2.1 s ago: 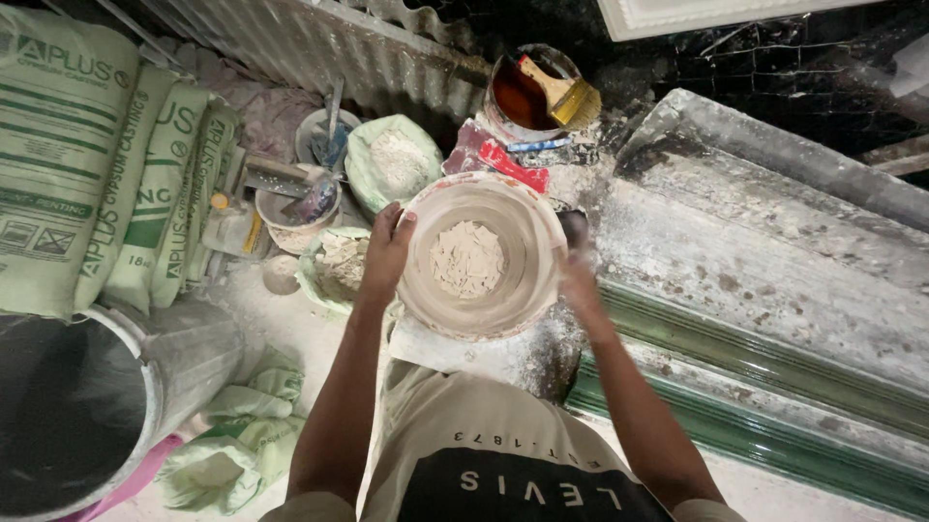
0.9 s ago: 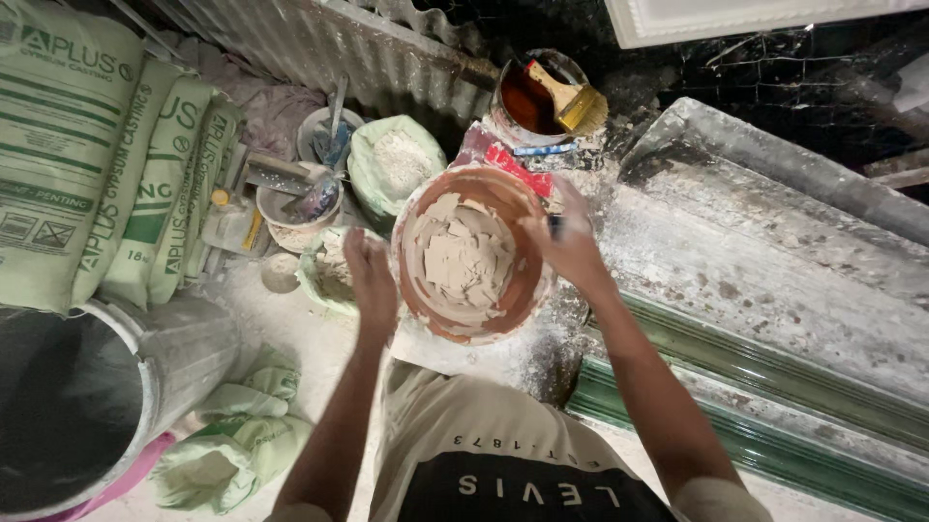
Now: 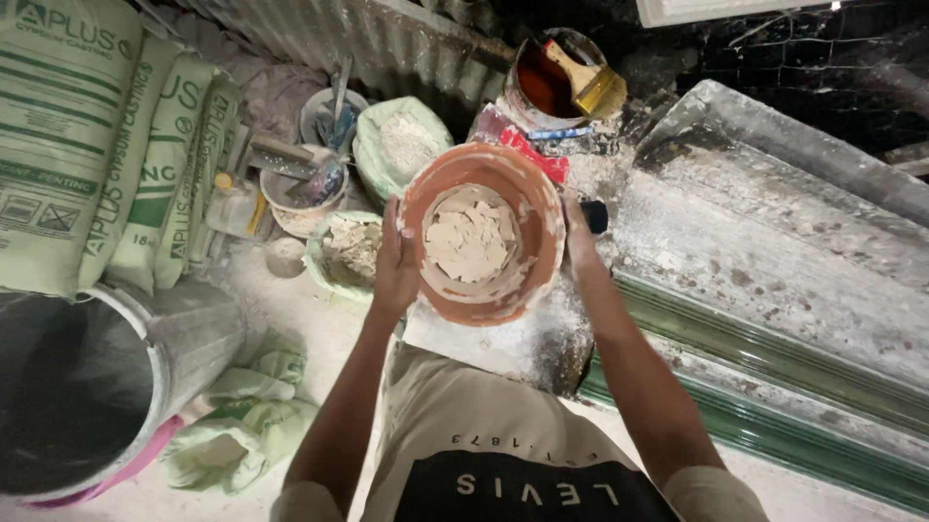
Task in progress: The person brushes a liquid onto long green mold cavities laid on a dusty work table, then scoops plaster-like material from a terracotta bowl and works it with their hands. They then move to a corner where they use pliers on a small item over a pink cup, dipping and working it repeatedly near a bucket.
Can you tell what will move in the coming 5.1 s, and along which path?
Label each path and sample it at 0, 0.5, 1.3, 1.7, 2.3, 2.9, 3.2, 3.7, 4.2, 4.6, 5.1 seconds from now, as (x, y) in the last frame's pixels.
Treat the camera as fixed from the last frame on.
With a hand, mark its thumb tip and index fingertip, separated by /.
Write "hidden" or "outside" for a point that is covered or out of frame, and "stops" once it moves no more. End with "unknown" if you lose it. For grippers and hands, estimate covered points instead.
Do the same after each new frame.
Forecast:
terracotta-colored plastic bucket: (480, 235) (488, 209) (475, 229) (417, 225) (410, 267) (331, 278) (335, 262) (326, 230) (363, 177) (397, 181) (360, 199)
left hand: (409, 229)/(400, 196) (425, 220)/(429, 196) (398, 220)/(419, 206) (372, 227)/(397, 214) (326, 256)/(361, 240) (263, 274)/(301, 263) (278, 275)/(282, 269) (286, 250)/(278, 233) (342, 245)/(292, 193) (356, 229)/(299, 175) (282, 191)/(257, 165)
right hand: (560, 190)/(533, 189) (543, 223)/(524, 213) (521, 225)/(505, 219) (472, 199)/(465, 192) (448, 222)/(440, 209) (380, 197)/(360, 215) (378, 218)/(341, 236) (379, 209)/(349, 225) (409, 173)/(380, 165) (419, 176)/(399, 182) (466, 132)/(429, 136)

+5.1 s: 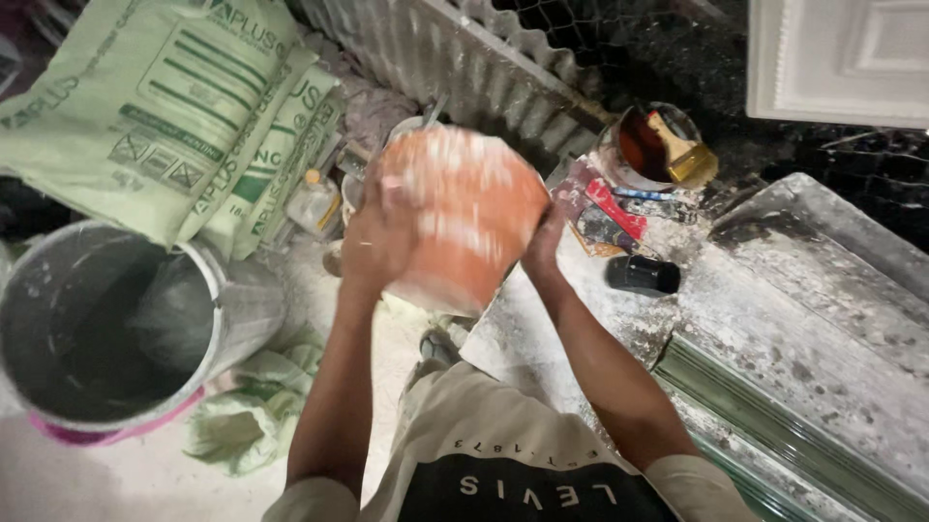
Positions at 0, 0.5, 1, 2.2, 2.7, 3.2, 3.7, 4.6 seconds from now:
terracotta-colored plastic bucket: (459, 218) (547, 253) (575, 310) (553, 333) (552, 335) (551, 330) (541, 296) (536, 294)
wide paintbrush with wooden handle: (679, 152) (679, 152) (679, 152) (669, 169) (660, 136) (649, 133) (560, 163) (522, 328)
left hand: (400, 196)/(379, 170) (477, 220)/(487, 209) (528, 260)/(530, 235) (691, 148)/(677, 149) (673, 142)/(664, 133) (669, 126)/(675, 115) (560, 158)/(567, 139) (549, 316)/(538, 302)
right hand: (566, 179)/(530, 176) (608, 276)/(607, 250) (632, 341)/(648, 320) (625, 352)/(630, 323) (623, 353)/(629, 321) (621, 339)/(608, 330) (608, 333)/(599, 335) (584, 350)/(603, 306)

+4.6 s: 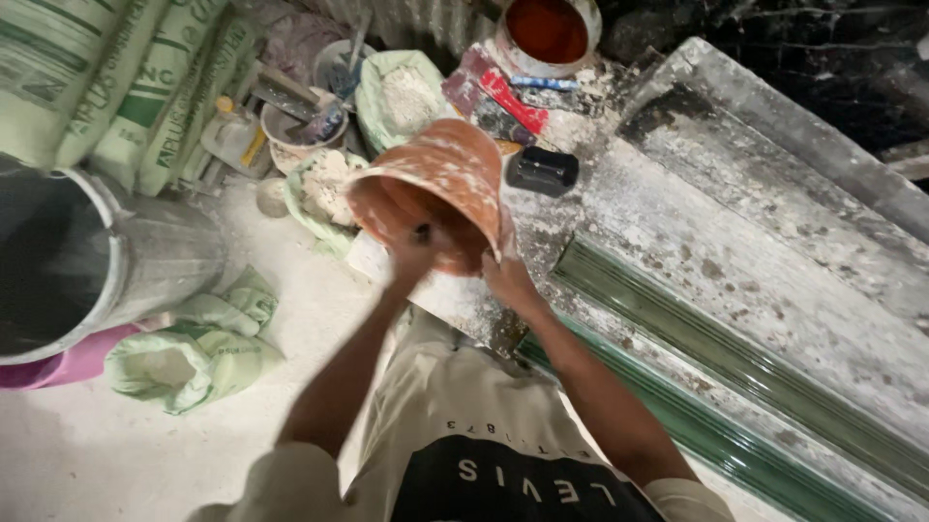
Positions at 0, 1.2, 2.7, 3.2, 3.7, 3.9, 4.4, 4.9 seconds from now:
terracotta-colored plastic bucket: (431, 196) (405, 188) (404, 171) (398, 176) (399, 189) stops
wide paintbrush with wooden handle: (422, 235) (452, 203) (418, 169) (424, 172) (435, 201) (432, 185) (415, 187) (411, 162)
left hand: (448, 219)/(436, 206) (457, 190)/(457, 185) (376, 183)/(384, 133) (384, 183)/(378, 156) (446, 245)/(446, 233) (441, 177)/(441, 163) (414, 203)/(405, 201) (395, 202)/(384, 196)
right hand: (483, 252)/(504, 207) (429, 131)/(423, 110) (429, 97)/(439, 90) (434, 106)/(434, 96) (432, 129)/(429, 112) (422, 134)/(418, 116) (425, 137)/(427, 116) (448, 128)/(443, 114)

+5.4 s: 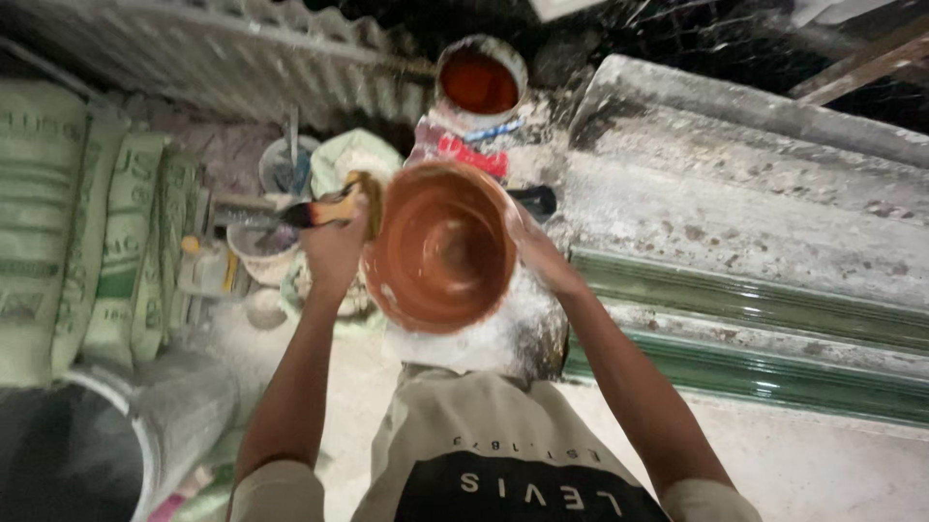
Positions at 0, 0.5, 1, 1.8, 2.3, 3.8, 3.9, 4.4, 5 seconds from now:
terracotta-colored plastic bucket: (438, 246) (464, 277) (464, 287) (712, 431) outside outside outside outside outside
wide paintbrush with wooden handle: (343, 210) (475, 88) (511, 81) (672, 177) hidden hidden hidden hidden hidden
left hand: (361, 199)/(359, 202) (477, 93)/(480, 94) (509, 72)/(503, 90) (710, 376)/(707, 369) outside outside outside outside outside
right hand: (508, 214)/(499, 195) (527, 285)/(520, 288) (524, 294)/(518, 299) (734, 484)/(736, 462) outside outside outside outside outside

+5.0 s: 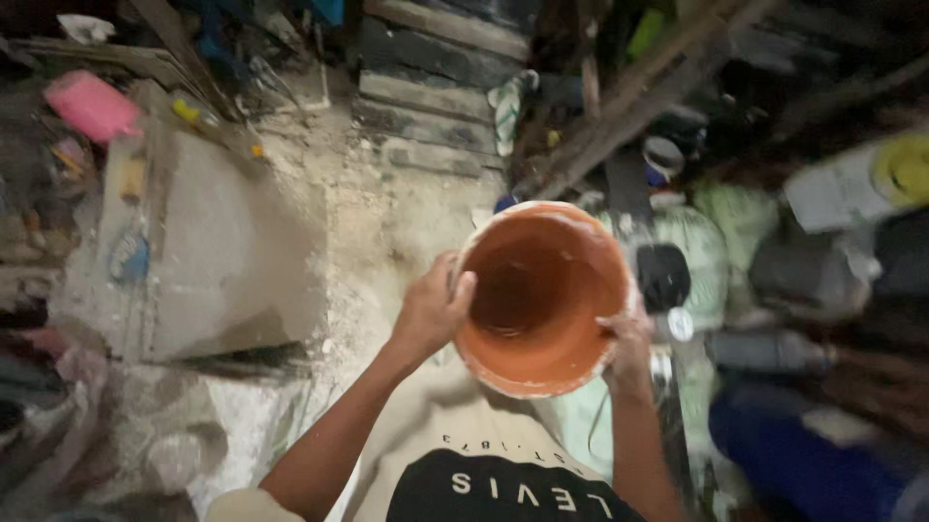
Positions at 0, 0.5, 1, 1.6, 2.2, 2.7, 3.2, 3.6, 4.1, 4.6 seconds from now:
terracotta-colored plastic bucket: (540, 299) (462, 70) outside outside outside (316, 29) (348, 185) (346, 243) (286, 123) (286, 123)
left hand: (471, 278)/(460, 259) (402, 63)/(379, 52) outside outside outside/(376, 12) (366, 32)/(362, 62) (381, 181)/(388, 185) (365, 225)/(376, 228) (191, 154)/(180, 151) unknown
right hand: (604, 320)/(611, 294) (512, 40)/(501, 7) outside outside outside (270, 3)/(270, 16) (291, 94)/(287, 108) (310, 124)/(305, 141) (272, 75)/(266, 87) (260, 85)/(249, 91)

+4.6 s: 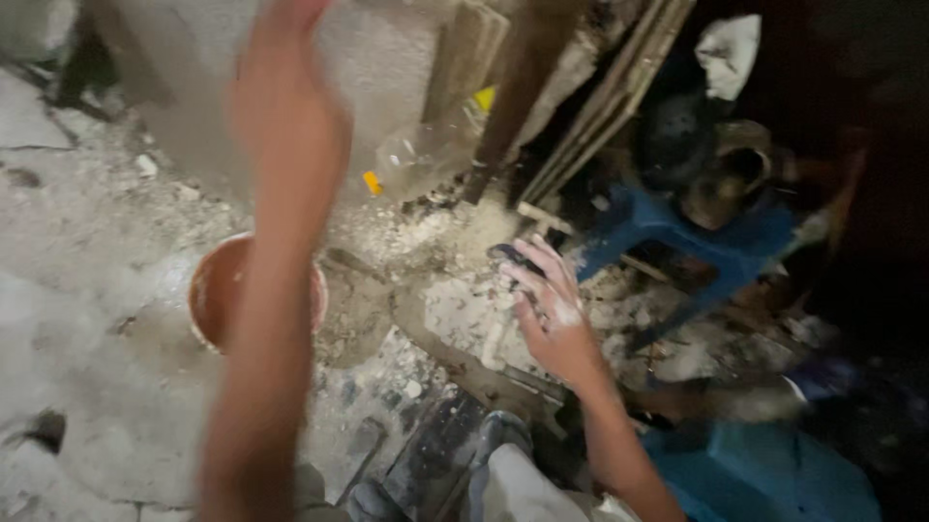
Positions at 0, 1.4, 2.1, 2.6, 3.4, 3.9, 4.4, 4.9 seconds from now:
right hand: (518, 297)/(506, 269) (529, 238)/(521, 223) (539, 249)/(522, 227) (538, 249)/(522, 228) (541, 258)/(522, 230) stops

